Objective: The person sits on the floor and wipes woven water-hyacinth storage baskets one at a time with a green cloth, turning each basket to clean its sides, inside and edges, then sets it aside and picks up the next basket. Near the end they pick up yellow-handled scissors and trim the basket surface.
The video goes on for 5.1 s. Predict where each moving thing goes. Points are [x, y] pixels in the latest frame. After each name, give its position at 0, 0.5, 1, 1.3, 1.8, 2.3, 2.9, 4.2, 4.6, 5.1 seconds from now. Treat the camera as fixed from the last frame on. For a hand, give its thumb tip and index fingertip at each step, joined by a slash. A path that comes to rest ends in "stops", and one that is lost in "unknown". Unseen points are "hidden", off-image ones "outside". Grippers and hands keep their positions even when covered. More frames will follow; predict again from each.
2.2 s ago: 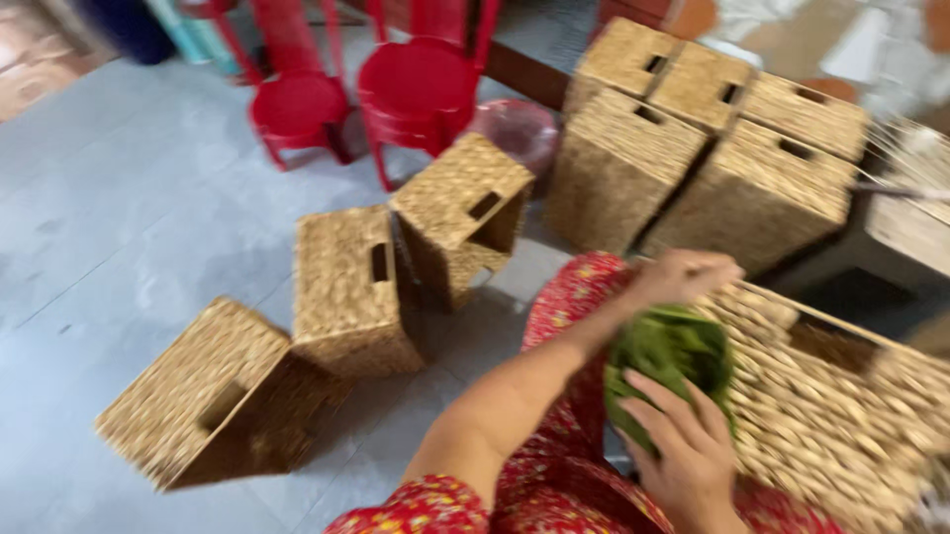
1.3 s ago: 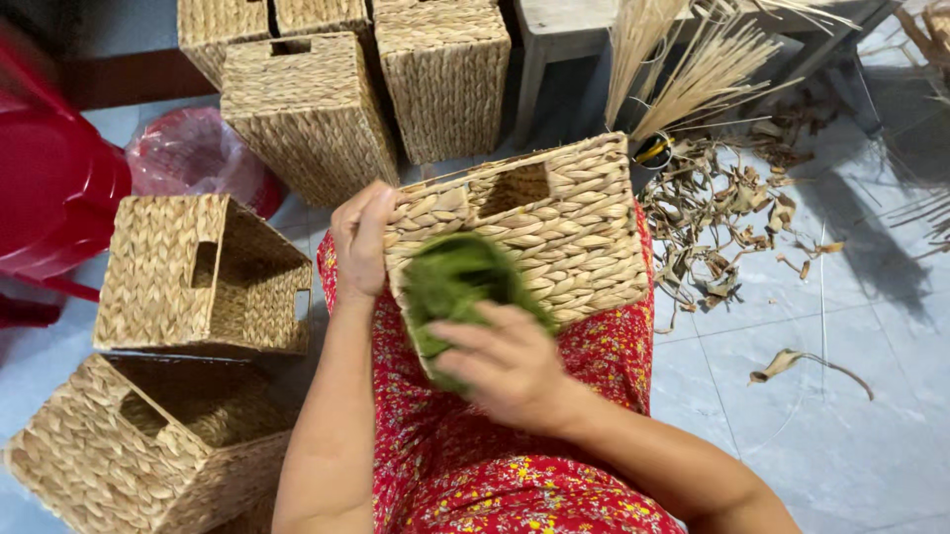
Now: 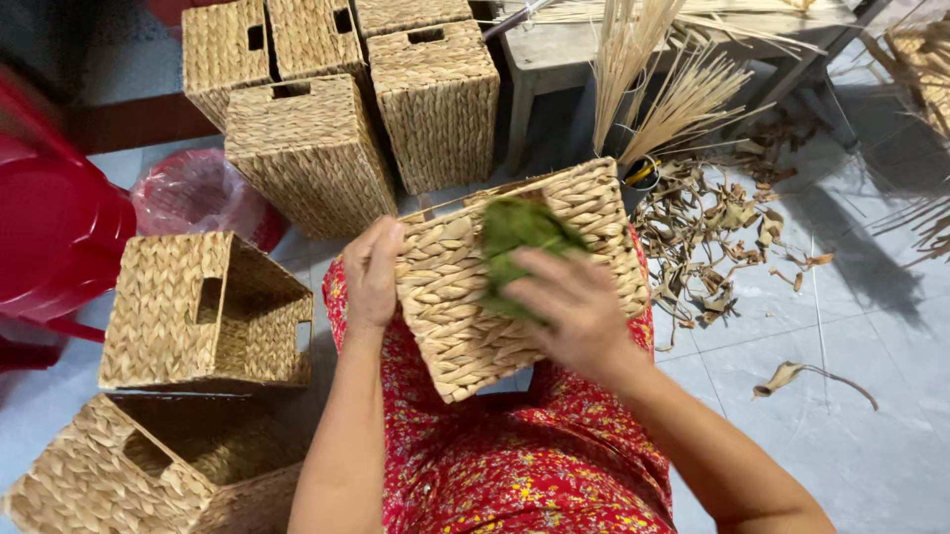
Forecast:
green cloth: [528, 255] [516, 254] [558, 262] [620, 251] [471, 344] [586, 286] [580, 291] [506, 319] [544, 311] [648, 278]
left hand: [395, 230]/[396, 251] [391, 225]/[389, 250] [398, 226]/[394, 252] [394, 223]/[393, 248] [394, 221]/[395, 247] [396, 215]/[393, 243] [401, 218]/[401, 242] [391, 216]/[390, 242] [401, 211]/[410, 222] [575, 165]/[561, 167]
right hand: [524, 308]/[516, 287] [479, 326]/[483, 307] [547, 320]/[549, 299] [585, 312]/[591, 293] [499, 395]/[473, 388] [554, 350]/[554, 336] [570, 343]/[565, 329] [497, 381]/[488, 369] [546, 359]/[536, 349] [649, 299]/[658, 277]

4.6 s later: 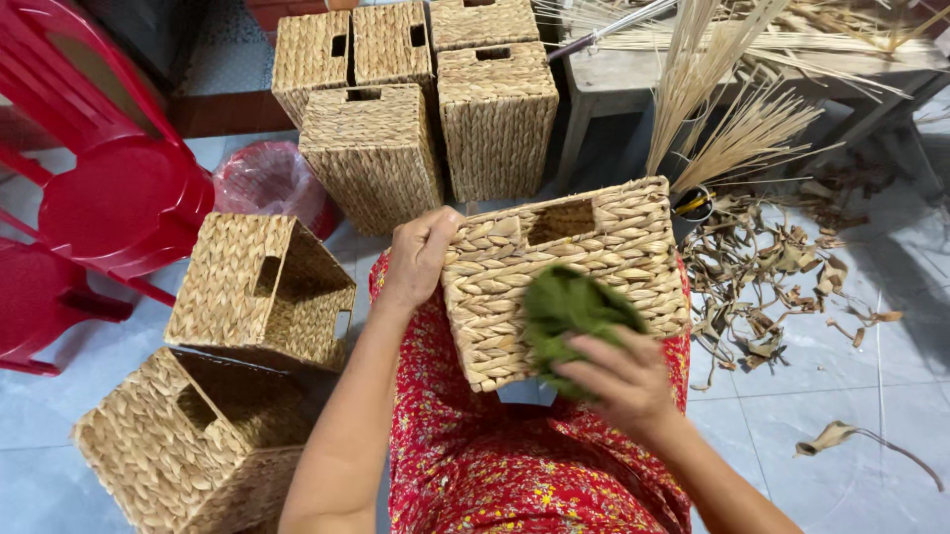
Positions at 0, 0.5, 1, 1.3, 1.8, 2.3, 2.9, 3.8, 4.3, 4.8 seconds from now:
woven water-hyacinth basket: [561, 282] [554, 285] [494, 294] [537, 300] [550, 282] [537, 260] [534, 262] [539, 256] stops
green cloth: [579, 326] [688, 308] [692, 311] [757, 261] [713, 241] [545, 183] [603, 186] [501, 240] [560, 237] [475, 281]
left hand: [453, 214]/[460, 226] [625, 188]/[611, 188] [508, 192]/[509, 203] [387, 170]/[399, 209] [406, 190]/[428, 213] [409, 199]/[427, 212] [411, 209]/[422, 219] [423, 203]/[424, 213] stops
right hand: [575, 375]/[567, 362] [688, 328]/[699, 307] [727, 303]/[724, 285] [764, 250]/[757, 241] [710, 232]/[709, 224] [525, 226]/[526, 202] [582, 226]/[586, 198] [493, 288]/[488, 260] [518, 283]/[519, 264] [490, 324]/[466, 306]

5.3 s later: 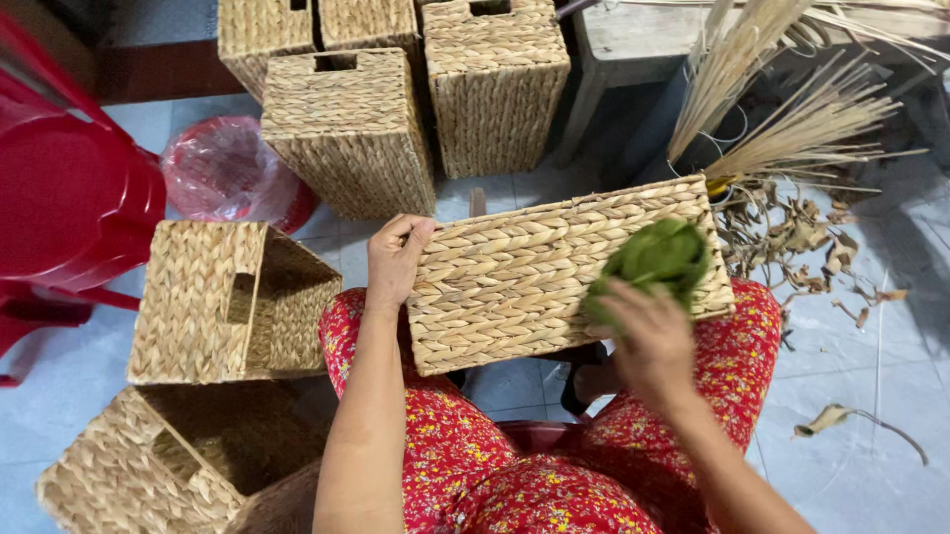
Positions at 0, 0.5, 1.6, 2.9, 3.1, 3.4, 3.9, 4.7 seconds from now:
green cloth: [653, 270] [494, 309] [559, 259] [674, 204] [521, 232] [488, 240] [607, 249] [689, 274]
right hand: [599, 325]/[598, 300] [501, 374]/[485, 343] [553, 310]/[549, 281] [624, 242]/[629, 222] [486, 289]/[478, 268] [474, 289]/[467, 256] [561, 307]/[557, 287] [662, 336]/[658, 300]

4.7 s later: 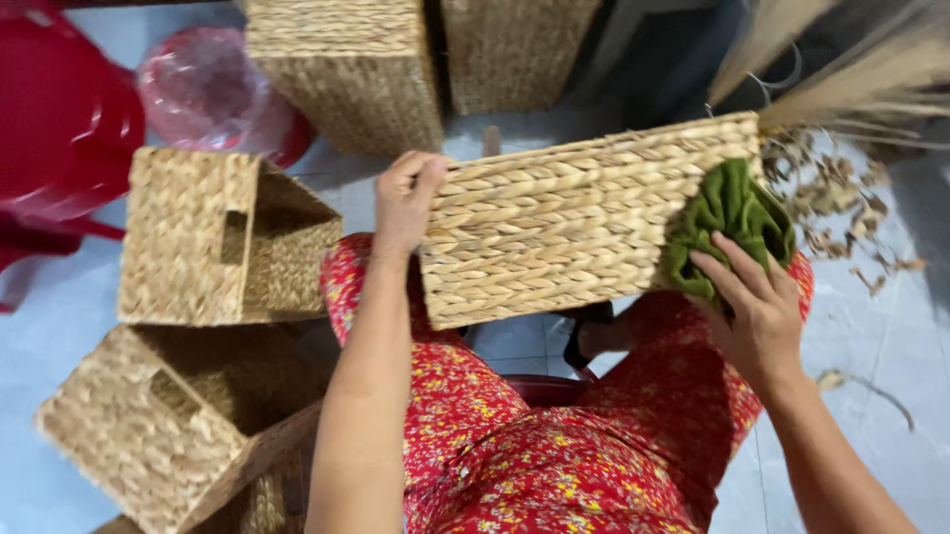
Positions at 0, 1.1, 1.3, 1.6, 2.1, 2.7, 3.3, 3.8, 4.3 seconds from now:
woven water-hyacinth basket: [591, 223] [556, 208] [532, 208] [525, 199] [533, 206] [611, 211] [575, 229] [570, 230] [605, 246]
green cloth: [730, 230] [624, 215] [609, 213] [504, 242] [515, 248] [529, 257] [771, 231] [780, 238] [795, 291]
left hand: [441, 162]/[446, 169] [464, 136]/[467, 131] [461, 133]/[464, 126] [457, 134]/[464, 126] [462, 131]/[466, 124] [455, 147]/[461, 143] [442, 167]/[438, 172] [697, 137]/[686, 129] [740, 160]/[715, 161]
right hand: [690, 295]/[693, 257] [619, 259]/[597, 224] [583, 270]/[557, 242] [511, 313]/[468, 291] [600, 262]/[570, 224] [544, 328]/[500, 303] [728, 270]/[753, 241] [742, 272]/[770, 247] [803, 295]/[817, 270]

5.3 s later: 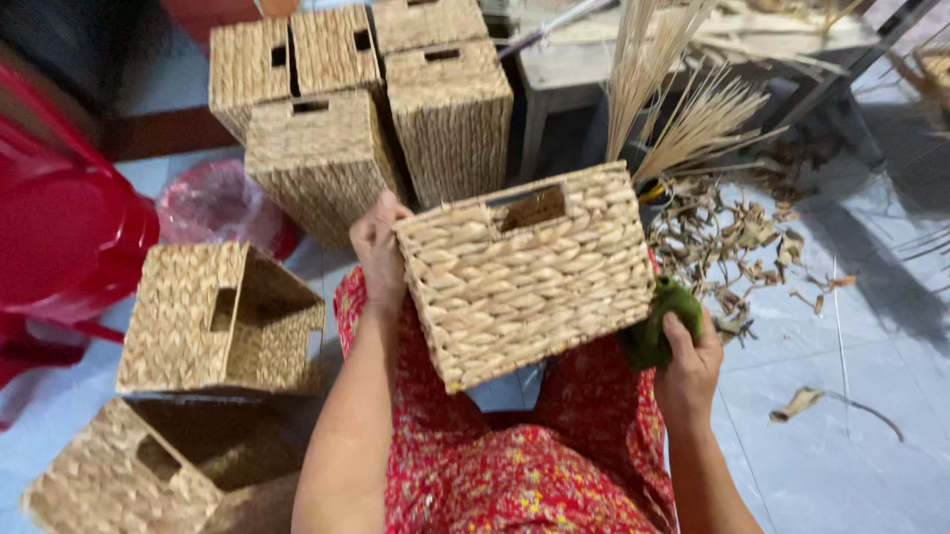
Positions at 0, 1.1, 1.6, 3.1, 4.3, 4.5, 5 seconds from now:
green cloth: [659, 322] [480, 311] [618, 251] [487, 349] stops
left hand: [387, 201]/[411, 225] [386, 222]/[399, 250] [396, 220]/[394, 249] [382, 226]/[394, 256] stops
right hand: [672, 319]/[672, 298] [458, 382]/[424, 359] [582, 291]/[586, 261] [469, 421]/[436, 400] [476, 420]/[440, 398] stops

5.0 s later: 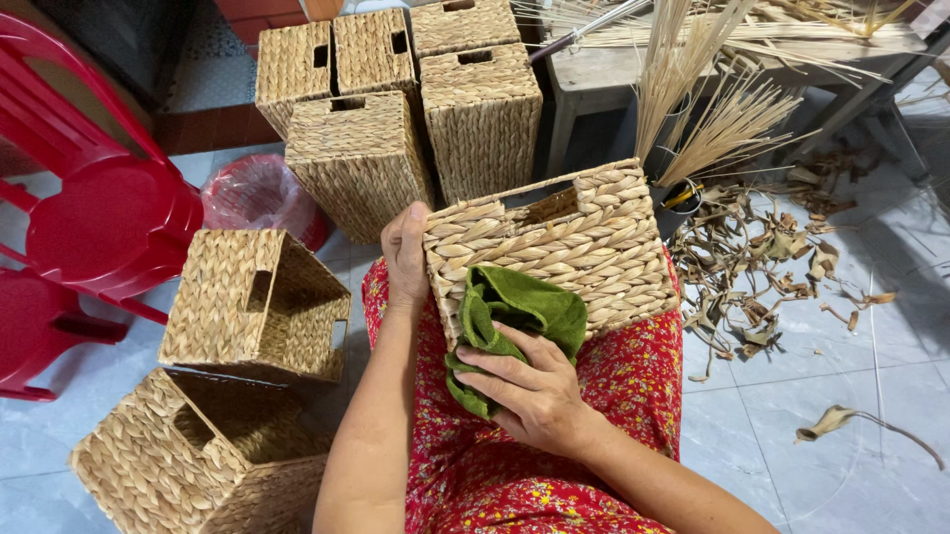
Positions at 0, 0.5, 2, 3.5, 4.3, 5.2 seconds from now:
woven water-hyacinth basket: [549, 258] [549, 258] [543, 269] [549, 264] [534, 272] [544, 270]
green cloth: [514, 329] [513, 328] [645, 250] [491, 305] [640, 252] [639, 256]
left hand: [417, 207]/[423, 240] [416, 208]/[422, 240] [421, 210]/[420, 239] [424, 208]/[444, 226] [447, 282]/[445, 212] [439, 273]/[442, 218]
right hand: [495, 397]/[463, 372] [493, 398]/[461, 373] [610, 294]/[616, 267] [487, 375]/[454, 355] [618, 298]/[618, 274] [613, 299]/[615, 275]

